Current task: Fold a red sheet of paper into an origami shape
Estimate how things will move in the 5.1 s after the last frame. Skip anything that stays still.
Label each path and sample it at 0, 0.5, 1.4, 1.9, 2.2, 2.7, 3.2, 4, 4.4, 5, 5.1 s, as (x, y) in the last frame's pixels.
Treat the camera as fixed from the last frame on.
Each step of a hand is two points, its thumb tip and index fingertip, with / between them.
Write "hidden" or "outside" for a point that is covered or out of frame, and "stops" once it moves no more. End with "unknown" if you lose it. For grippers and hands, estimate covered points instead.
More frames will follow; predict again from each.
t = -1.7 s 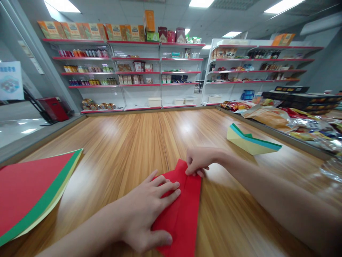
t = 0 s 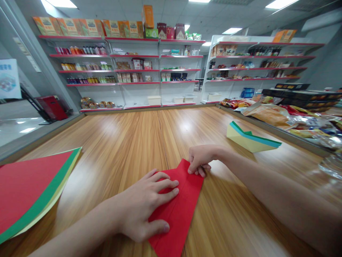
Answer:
red folded paper: (179, 202) (179, 202) (177, 202) (177, 203) (177, 203) (177, 203) (178, 202) (179, 196) (169, 186) (169, 192) (169, 193)
left hand: (169, 233)/(186, 193) (169, 234)/(187, 194) (167, 233)/(184, 194) (167, 231)/(183, 198) (168, 232)/(181, 200) (166, 231)/(185, 193) (166, 231)/(185, 193) (170, 216)/(182, 191) (164, 182)/(163, 182) (162, 184)/(159, 183) (163, 184)/(159, 184)
right hand: (190, 175)/(198, 175) (193, 170)/(199, 170) (187, 178)/(196, 181) (182, 195)/(192, 194) (181, 197)/(192, 194) (183, 191)/(193, 190) (190, 177)/(198, 176) (192, 158)/(199, 160) (171, 180)/(178, 188) stops

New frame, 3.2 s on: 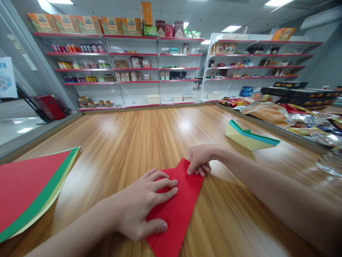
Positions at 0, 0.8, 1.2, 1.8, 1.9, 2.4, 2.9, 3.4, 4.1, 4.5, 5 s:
red folded paper: (177, 201) (178, 195) (169, 186) (168, 191) (168, 192) (171, 196) (166, 198) (162, 199) stops
left hand: (166, 231)/(185, 193) (170, 216)/(182, 190) (163, 182)/(163, 181) (161, 183)/(159, 183) (162, 184)/(159, 183) (163, 184)/(159, 188) (157, 187)/(154, 188) (153, 189)/(150, 190) stops
right hand: (189, 176)/(198, 175) (192, 157)/(199, 159) (171, 179)/(178, 187) (172, 179)/(176, 188) (173, 181)/(176, 187) (175, 183)/(182, 189) (179, 183)/(188, 188) (182, 181)/(190, 186) (167, 184)/(173, 191) (175, 183)/(180, 190) (180, 180)/(188, 186)

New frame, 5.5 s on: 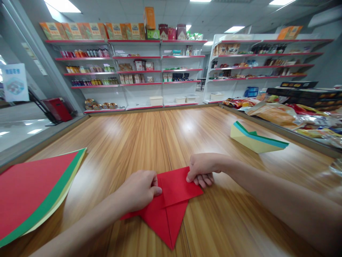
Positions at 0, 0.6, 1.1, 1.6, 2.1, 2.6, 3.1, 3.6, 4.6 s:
red folded paper: (166, 200) (165, 200) (163, 199) (169, 201) (170, 200) (169, 201) (163, 204) (156, 207) (156, 208)
left hand: (158, 189)/(154, 191) (158, 189)/(153, 191) (157, 187)/(152, 189) (165, 189)/(161, 191) (166, 188)/(161, 190) (163, 190)/(158, 192) (156, 193)/(152, 194) (149, 197)/(145, 198) (149, 197)/(145, 199)
right hand: (189, 182)/(198, 187) (197, 183)/(204, 186) (175, 186)/(181, 194) (174, 188)/(178, 198) (180, 185)/(186, 194) (181, 185)/(191, 191) (184, 183)/(193, 190) (185, 185)/(194, 190) (190, 185)/(199, 191)

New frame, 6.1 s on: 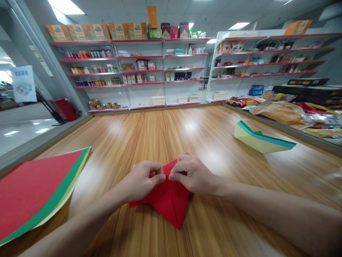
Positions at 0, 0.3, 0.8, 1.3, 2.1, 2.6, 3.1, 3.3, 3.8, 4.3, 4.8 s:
red folded paper: (168, 191) (169, 176) (174, 144) (160, 152) (169, 147) (162, 147) (153, 151) (158, 156) (158, 180) (163, 183) (165, 187)
left hand: (164, 176)/(158, 184) (154, 165)/(150, 172) (146, 149)/(143, 154) (154, 156)/(154, 164) (163, 171)/(161, 146) (165, 178)/(162, 148) (160, 163)/(166, 161) (153, 158)/(157, 159) (154, 158)/(157, 153) (153, 159)/(163, 155) (164, 192)/(172, 178)
right hand: (170, 176)/(173, 182) (176, 162)/(179, 168) (187, 142)/(186, 147) (182, 152)/(175, 150) (177, 154)/(172, 158) (178, 165)/(166, 153) (171, 179)/(159, 165) (178, 164)/(168, 165) (177, 162)/(177, 159) (175, 166)/(169, 165) (174, 162)/(172, 168)

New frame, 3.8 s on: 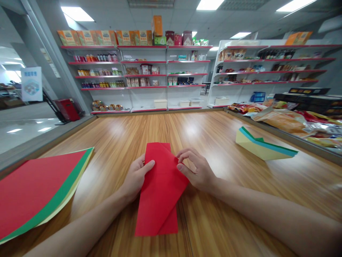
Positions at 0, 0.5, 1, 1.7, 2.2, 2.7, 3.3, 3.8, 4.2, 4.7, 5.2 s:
red folded paper: (160, 183) (165, 185) (167, 190) (168, 161) (171, 147) (159, 192) (167, 176) (164, 172) (165, 169) (161, 166) (161, 157)
left hand: (157, 161)/(160, 156) (156, 161)/(166, 158) (166, 195)/(174, 181) (155, 161)/(155, 157) (151, 155)/(153, 152) (161, 166)/(163, 155) (189, 213)/(173, 170) (163, 192)/(168, 167) (160, 186)/(170, 171) (151, 184)/(162, 167) (143, 168)/(153, 160)
right hand: (180, 166)/(179, 163) (178, 169)/(172, 168) (177, 165)/(174, 171) (183, 153)/(182, 154) (187, 147)/(184, 147) (180, 181)/(167, 171) (177, 178)/(166, 169) (174, 180)/(164, 172) (172, 179)/(170, 177) (175, 173)/(169, 171) (180, 164)/(172, 161)

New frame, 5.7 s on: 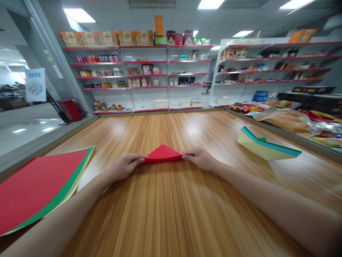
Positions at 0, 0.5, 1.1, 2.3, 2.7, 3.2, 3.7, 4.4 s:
red folded paper: (163, 154) (163, 157) (164, 159) (162, 170) (163, 171) (162, 169) (162, 170) (155, 193)
left hand: (144, 160)/(149, 161) (146, 160)/(137, 171) (155, 172)/(164, 168) (158, 169)/(150, 176) (156, 171)/(147, 178) (156, 173)/(145, 180) (164, 176)/(158, 182) (170, 170)/(170, 185)
right hand: (183, 157)/(181, 161) (183, 155)/(186, 162) (178, 170)/(168, 168) (178, 163)/(182, 167) (178, 164)/(186, 169) (181, 159)/(184, 165) (179, 155)/(177, 161) (176, 161)/(176, 171)

